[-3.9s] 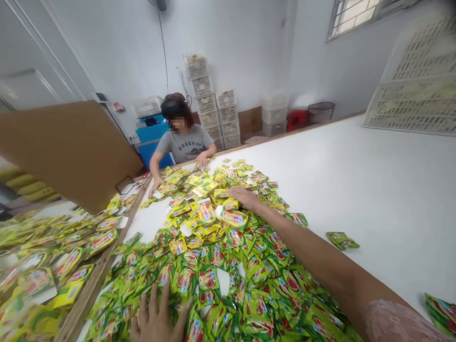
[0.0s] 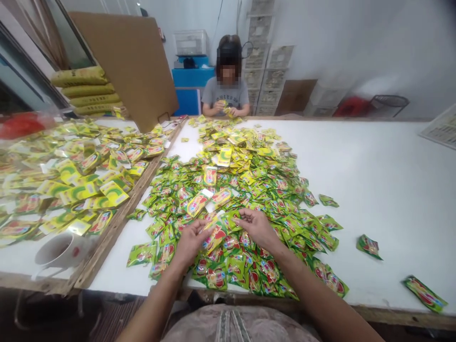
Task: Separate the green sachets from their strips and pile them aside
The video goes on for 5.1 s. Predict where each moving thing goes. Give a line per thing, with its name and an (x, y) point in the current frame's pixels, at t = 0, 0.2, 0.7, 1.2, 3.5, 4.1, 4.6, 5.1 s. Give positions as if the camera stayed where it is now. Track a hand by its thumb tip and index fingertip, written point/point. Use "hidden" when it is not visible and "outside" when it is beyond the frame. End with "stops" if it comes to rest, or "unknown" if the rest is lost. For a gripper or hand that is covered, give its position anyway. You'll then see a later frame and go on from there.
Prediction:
yellow pouch with white flap: (213, 237) (217, 238) (210, 228) (207, 234) hidden hidden hidden hidden
yellow pouch with white flap: (220, 199) (220, 199) (220, 199) (220, 199) (210, 214) (214, 232) (211, 227) (212, 218)
small yellow sachet: hidden hidden (248, 176) (222, 215) hidden hidden hidden hidden
left hand: (216, 228)/(214, 227) (219, 228)/(216, 227) (209, 218)/(206, 217) (207, 222)/(206, 220) (215, 211)/(209, 215) (221, 229)/(220, 222) (217, 221)/(216, 215) (214, 215)/(213, 210)
right hand: (231, 218)/(238, 223) (227, 221)/(233, 222) (249, 182)/(246, 181) (223, 214)/(230, 213) (225, 220)/(223, 209) (229, 213)/(229, 209) (220, 217)/(217, 213) (233, 165)/(233, 153)

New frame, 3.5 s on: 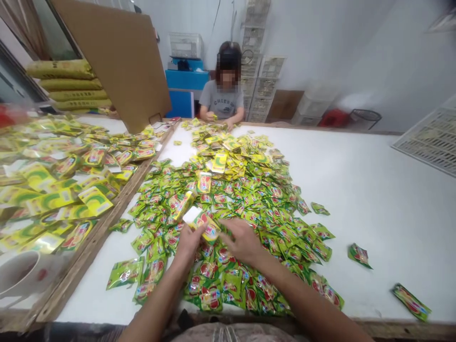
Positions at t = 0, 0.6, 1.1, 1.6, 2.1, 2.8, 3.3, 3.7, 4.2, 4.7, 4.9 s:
yellow pouch with white flap: (206, 226) (210, 246) (207, 242) (209, 236) (207, 237) (210, 243) (207, 249) (143, 180) hidden hidden hidden
yellow pouch with white flap: (185, 205) (185, 205) (185, 205) (185, 205) (185, 205) (185, 205) (185, 205) (185, 205) (200, 214) (199, 229) (199, 231)
small yellow sachet: hidden hidden hidden (230, 165) (235, 202) (215, 206) hidden hidden hidden hidden hidden
small yellow sachet: hidden hidden hidden hidden hidden hidden hidden hidden (218, 201) (210, 211) hidden
left hand: (210, 221)/(203, 225) (216, 242)/(215, 232) (213, 232)/(210, 225) (209, 226)/(207, 219) (208, 227)/(205, 221) (209, 233)/(209, 226) (208, 231)/(212, 225) (149, 189)/(140, 185) (204, 219)/(193, 216) (205, 224)/(203, 221) (202, 227)/(200, 224)
right hand: (221, 231)/(218, 218) (225, 223)/(224, 218) (216, 227)/(212, 223) (228, 171)/(229, 158) (236, 194)/(234, 194) (215, 221)/(213, 211) (208, 235)/(209, 222) (220, 206)/(221, 198) (215, 207)/(217, 199) (210, 214)/(214, 217) (224, 213)/(218, 206)

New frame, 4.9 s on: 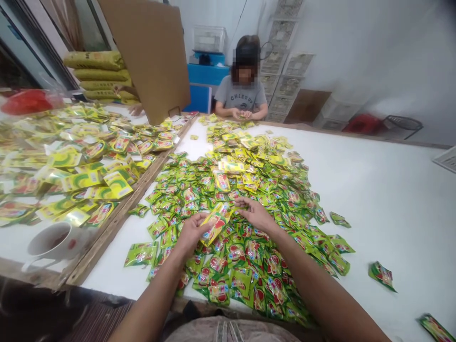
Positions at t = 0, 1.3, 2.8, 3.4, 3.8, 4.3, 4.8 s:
yellow pouch with white flap: (214, 226) (214, 232) (119, 127) hidden hidden hidden hidden
yellow pouch with white flap: (222, 181) (222, 181) (222, 181) (221, 178) (222, 221) (212, 217) (215, 220)
small yellow sachet: hidden hidden hidden (255, 181) (237, 205) hidden hidden
left hand: (216, 222)/(213, 219) (217, 224)/(215, 219) (147, 134)/(126, 135) (224, 185)/(216, 181) (224, 216)/(222, 217) (212, 213)/(210, 209) (214, 216)/(213, 213)
right hand: (237, 212)/(232, 204) (226, 214)/(229, 216) (252, 177)/(251, 178) (254, 177)/(259, 181) (232, 207)/(240, 207) (234, 216)/(233, 201) (237, 202)/(236, 201)

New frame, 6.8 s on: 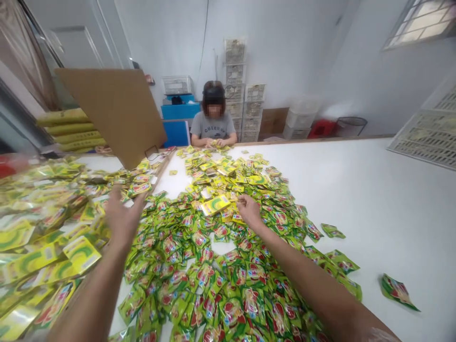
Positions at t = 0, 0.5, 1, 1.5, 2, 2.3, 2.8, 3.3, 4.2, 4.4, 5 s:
yellow pouch with white flap: (215, 204) (218, 197) (206, 248) (213, 260) (215, 263) (212, 257) (205, 250) (205, 254) (203, 285) (203, 290) (203, 300)
left hand: (160, 193)/(144, 186) (212, 203)/(208, 197) (209, 241)/(205, 238) (215, 259)/(216, 251) (215, 259)/(215, 244) (210, 253)/(208, 240) (204, 248)/(201, 237) (206, 251)/(203, 238) (206, 276)/(205, 266) (205, 281)/(204, 269) (207, 288)/(209, 274)
right hand: (237, 203)/(235, 200) (224, 207)/(219, 202) (236, 217)/(236, 210) (227, 238)/(222, 232) (217, 241)/(214, 230) (249, 191)/(250, 186) (233, 211)/(235, 205) unknown

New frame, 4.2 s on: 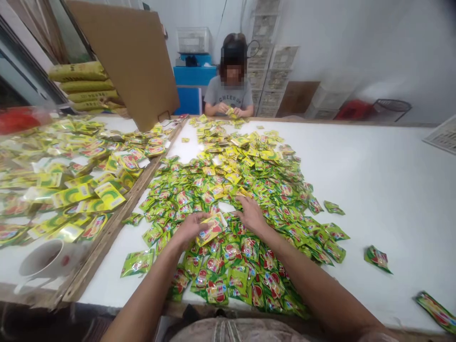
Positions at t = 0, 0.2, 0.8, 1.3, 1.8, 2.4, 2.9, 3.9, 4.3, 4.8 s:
yellow pouch with white flap: (212, 228) (211, 231) (212, 237) (211, 236) (212, 231) (207, 240) hidden hidden hidden hidden
right hand: (236, 210)/(235, 201) (236, 207)/(237, 209) (230, 222)/(232, 213) (224, 223)/(224, 217) (222, 218)/(228, 216) (210, 228)/(216, 235) (236, 193)/(242, 195) (227, 201)/(224, 194) (226, 192)/(231, 189) (226, 201)/(225, 197)

